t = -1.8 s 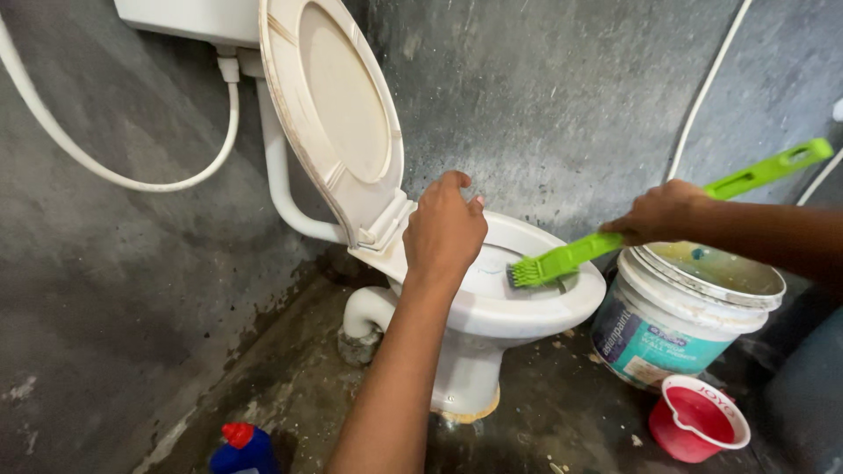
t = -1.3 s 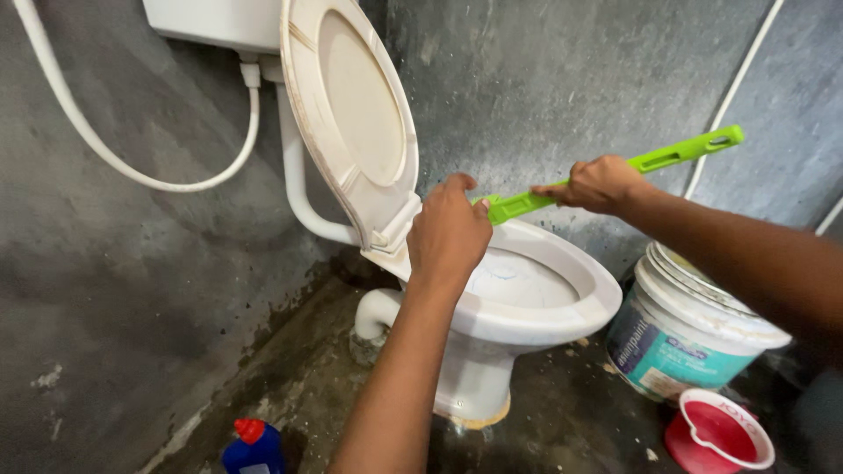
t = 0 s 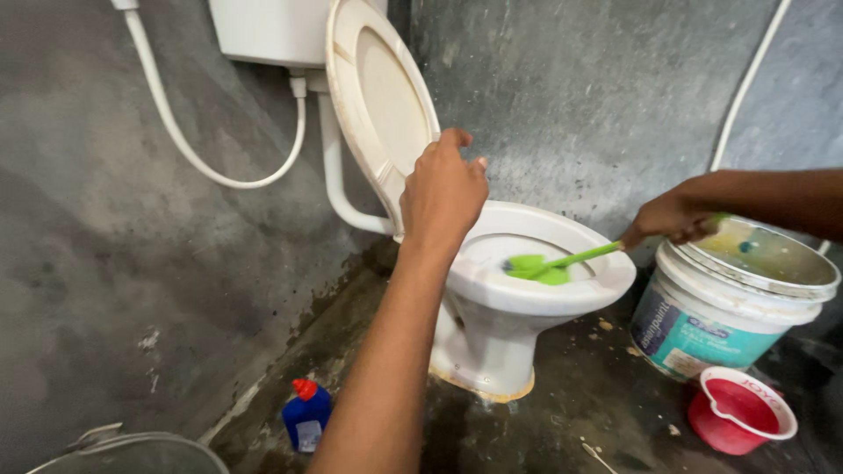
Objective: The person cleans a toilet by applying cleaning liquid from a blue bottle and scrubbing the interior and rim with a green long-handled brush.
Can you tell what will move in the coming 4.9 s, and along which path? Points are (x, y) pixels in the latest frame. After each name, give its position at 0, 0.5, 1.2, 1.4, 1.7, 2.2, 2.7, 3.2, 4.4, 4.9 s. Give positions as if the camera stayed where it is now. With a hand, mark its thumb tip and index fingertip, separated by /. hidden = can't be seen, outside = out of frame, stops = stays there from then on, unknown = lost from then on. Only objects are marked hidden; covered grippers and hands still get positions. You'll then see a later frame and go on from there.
green long-handled toilet brush: (643, 240) (635, 208) (660, 227) (591, 245) (619, 256) (582, 249) (675, 224) (510, 264) (650, 277) (570, 289)
left hand: (482, 161)/(463, 139) (488, 164)/(469, 141) (486, 162)/(466, 142) (484, 165)/(464, 145) (484, 171)/(467, 147) (486, 176)/(466, 155) (477, 172)/(459, 151) (469, 171)/(449, 150) (463, 190)/(447, 171) (477, 195)/(460, 175)
right hand: (623, 244)/(648, 253) (586, 238)/(615, 238) (624, 255)/(634, 250) (554, 246)/(576, 263) (599, 255)/(611, 257) (558, 262)/(558, 263) (658, 248)/(645, 246) (496, 247)/(492, 257) (597, 277)/(606, 279) (537, 294)/(540, 296)

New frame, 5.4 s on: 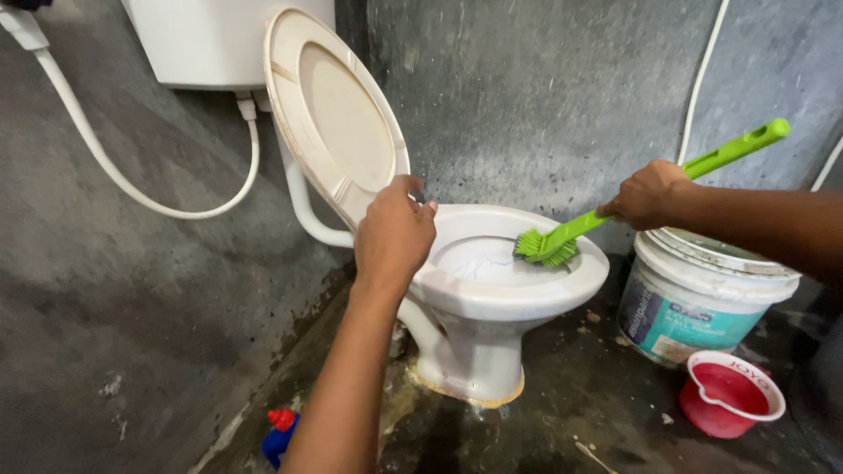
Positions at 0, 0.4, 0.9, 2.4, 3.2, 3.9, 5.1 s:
green long-handled toilet brush: (643, 198) (609, 244) (659, 248) (647, 311) (535, 257) (482, 255) (387, 292)
left hand: (431, 205)/(416, 188) (433, 199)/(417, 179) (437, 204)/(421, 185) (490, 242)/(471, 219) (419, 187)/(398, 174) (407, 217)/(387, 204) (379, 210)/(360, 195)
right hand: (622, 224)/(606, 218) (594, 245)/(586, 240) (650, 257)/(642, 245) (690, 358)/(666, 312) (537, 253)/(540, 230) (472, 250)/(472, 246) (388, 275)/(382, 277)

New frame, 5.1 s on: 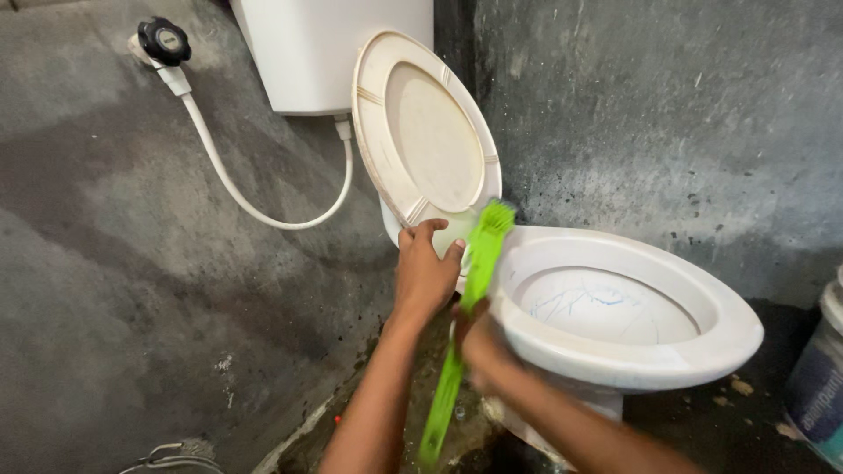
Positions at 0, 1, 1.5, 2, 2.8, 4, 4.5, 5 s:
green long-handled toilet brush: (466, 323) (485, 282) (462, 279) (435, 330) (634, 287) (709, 307) outside outside
left hand: (458, 243)/(440, 223) (457, 303)/(430, 267) (448, 296)/(427, 267) (440, 262)/(412, 244) (608, 359)/(572, 358) (587, 249)/(560, 236) (750, 264)/(713, 244) (757, 288)/(719, 271)
right hand: (469, 305)/(464, 305) (486, 256)/(481, 268) (459, 270)/(452, 274) (424, 338)/(431, 326) (614, 280)/(617, 283) (689, 293)/(687, 305) outside outside

